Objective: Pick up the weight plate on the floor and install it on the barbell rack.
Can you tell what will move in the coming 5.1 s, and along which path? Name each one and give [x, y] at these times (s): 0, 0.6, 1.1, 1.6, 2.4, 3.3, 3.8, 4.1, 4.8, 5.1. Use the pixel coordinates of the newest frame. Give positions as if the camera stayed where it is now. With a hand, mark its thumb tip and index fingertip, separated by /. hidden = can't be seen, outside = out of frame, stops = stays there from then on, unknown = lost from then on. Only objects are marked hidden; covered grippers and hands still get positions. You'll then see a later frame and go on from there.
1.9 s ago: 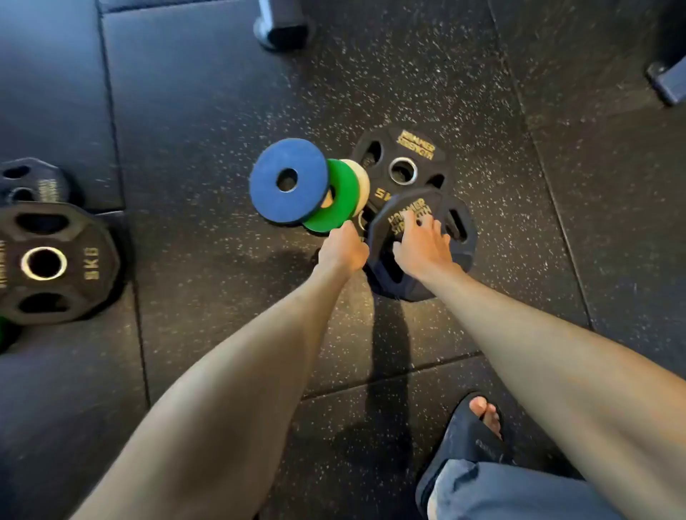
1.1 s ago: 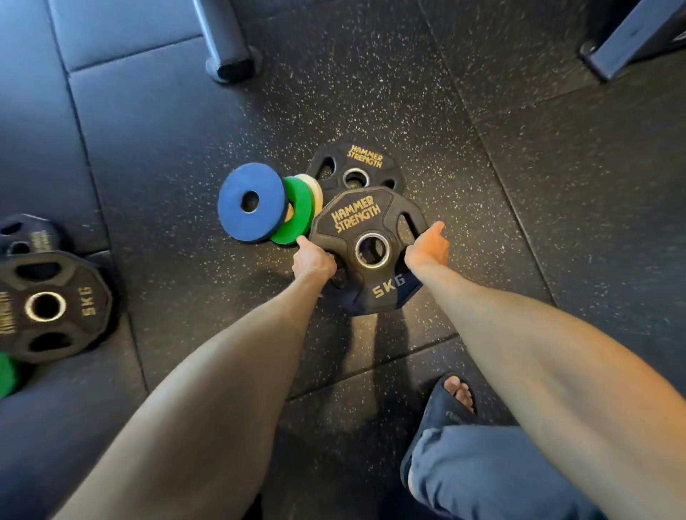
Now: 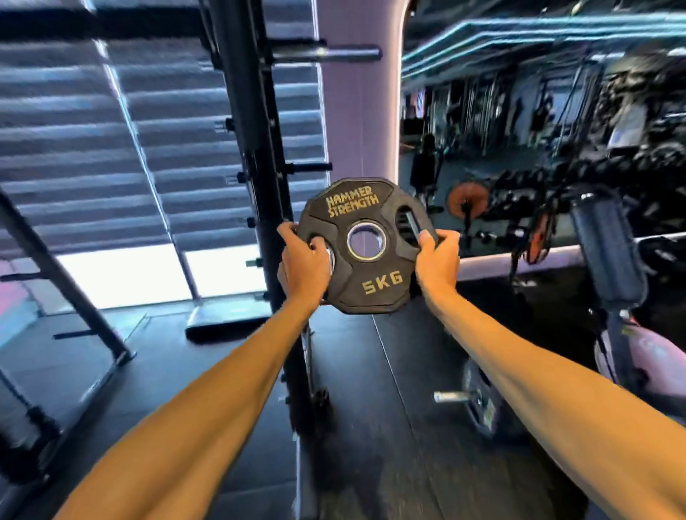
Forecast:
black 5 kg weight plate: [366, 242] [384, 166] [362, 157] [342, 157] [337, 170] [328, 173] [330, 172] [328, 171] [310, 172] [302, 172]
left hand: [311, 234]/[298, 226] [356, 152]/[348, 160] [340, 148]/[333, 153] [324, 148]/[318, 152] [328, 162]/[322, 165] [329, 162]/[321, 164] [334, 164]/[325, 164] [334, 162]/[326, 162] [311, 163]/[303, 165] [305, 161]/[296, 165]
right hand: [428, 228]/[434, 231] [430, 153]/[432, 155] [396, 148]/[398, 148] [369, 149]/[370, 150] [356, 164]/[357, 164] [342, 169]/[341, 171] [338, 157]/[330, 168] [334, 156]/[327, 170] [311, 159]/[312, 169] [303, 159]/[303, 170]

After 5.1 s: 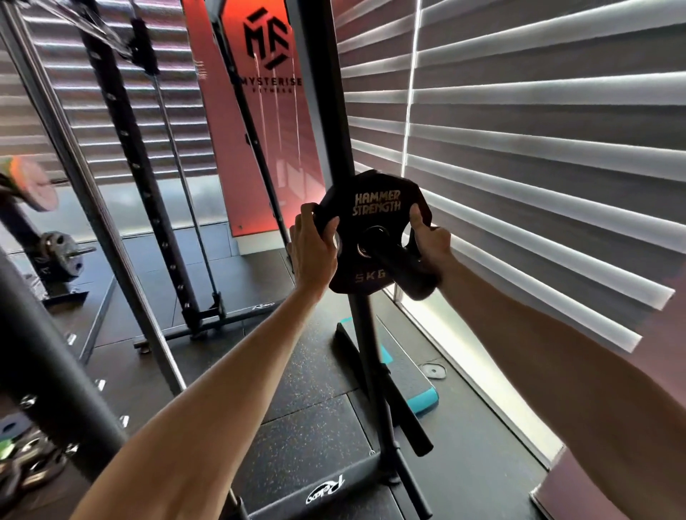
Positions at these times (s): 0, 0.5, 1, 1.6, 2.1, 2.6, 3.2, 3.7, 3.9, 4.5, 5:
black 5 kg weight plate: [372, 237] [366, 234] [346, 231] stops
left hand: [335, 214]/[320, 215] [305, 207]/[293, 208] [28, 340]/[34, 351] outside outside outside outside outside outside outside outside
right hand: [411, 206]/[410, 233] [394, 187]/[402, 174] [66, 328]/[83, 330] outside outside outside outside outside outside outside outside

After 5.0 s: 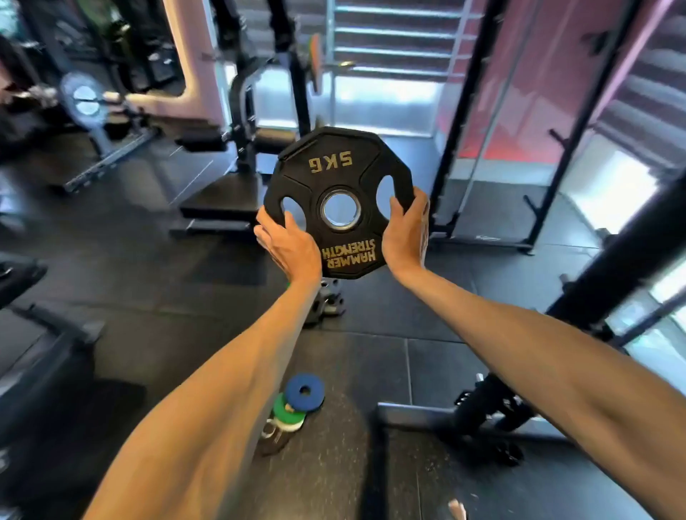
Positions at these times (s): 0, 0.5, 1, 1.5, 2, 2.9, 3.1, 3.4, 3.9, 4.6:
black 5 kg weight plate: [340, 207] outside outside outside outside outside outside outside outside outside
left hand: [285, 215]/[265, 209] [621, 183]/[583, 174] outside outside outside outside outside outside outside outside
right hand: [398, 197]/[411, 189] outside unknown

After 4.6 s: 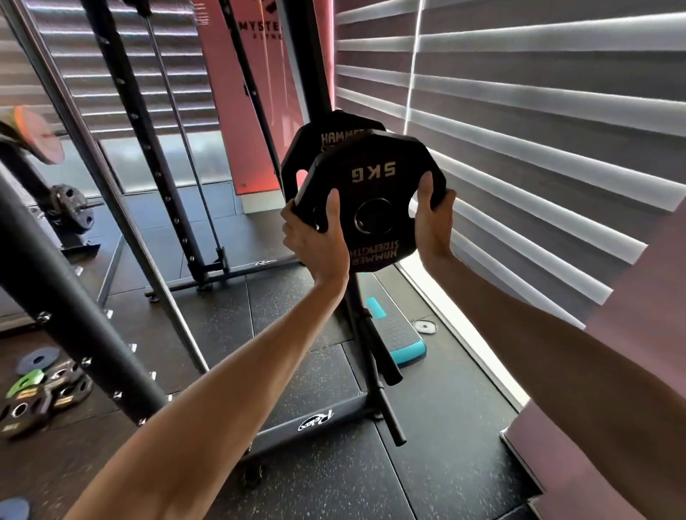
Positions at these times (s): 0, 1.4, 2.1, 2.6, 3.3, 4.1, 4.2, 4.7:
black 5 kg weight plate: [372, 211] [355, 190] stops
left hand: [334, 195]/[302, 202] [39, 245]/[44, 249] outside outside outside outside outside outside
right hand: [424, 176]/[423, 192] [114, 197]/[112, 203] outside outside outside outside outside outside

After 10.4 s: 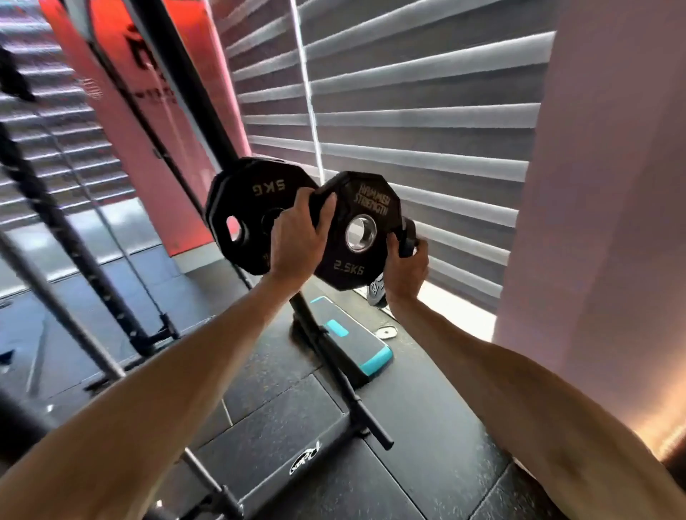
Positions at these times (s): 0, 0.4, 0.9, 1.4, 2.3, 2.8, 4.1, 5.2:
black 2.5 kg weight plate: [359, 233] [311, 237] [300, 240] [288, 232] [282, 228] stops
small blue weight plate: [386, 277] [346, 263] [334, 263] [327, 258] [358, 389] [369, 399] [361, 376] [332, 336]
left hand: [329, 196]/[317, 201] [280, 201]/[270, 210] [268, 209]/[262, 211] [257, 198]/[249, 193] [329, 364]/[330, 351] [349, 395]/[353, 386] [349, 376]/[350, 378] [322, 335]/[327, 342]
right hand: [394, 236]/[404, 239] [346, 231]/[354, 236] [331, 235]/[342, 240] [314, 233]/[332, 241] [350, 373]/[354, 368] [363, 388]/[364, 386] [362, 372]/[363, 367] [334, 337]/[334, 332]

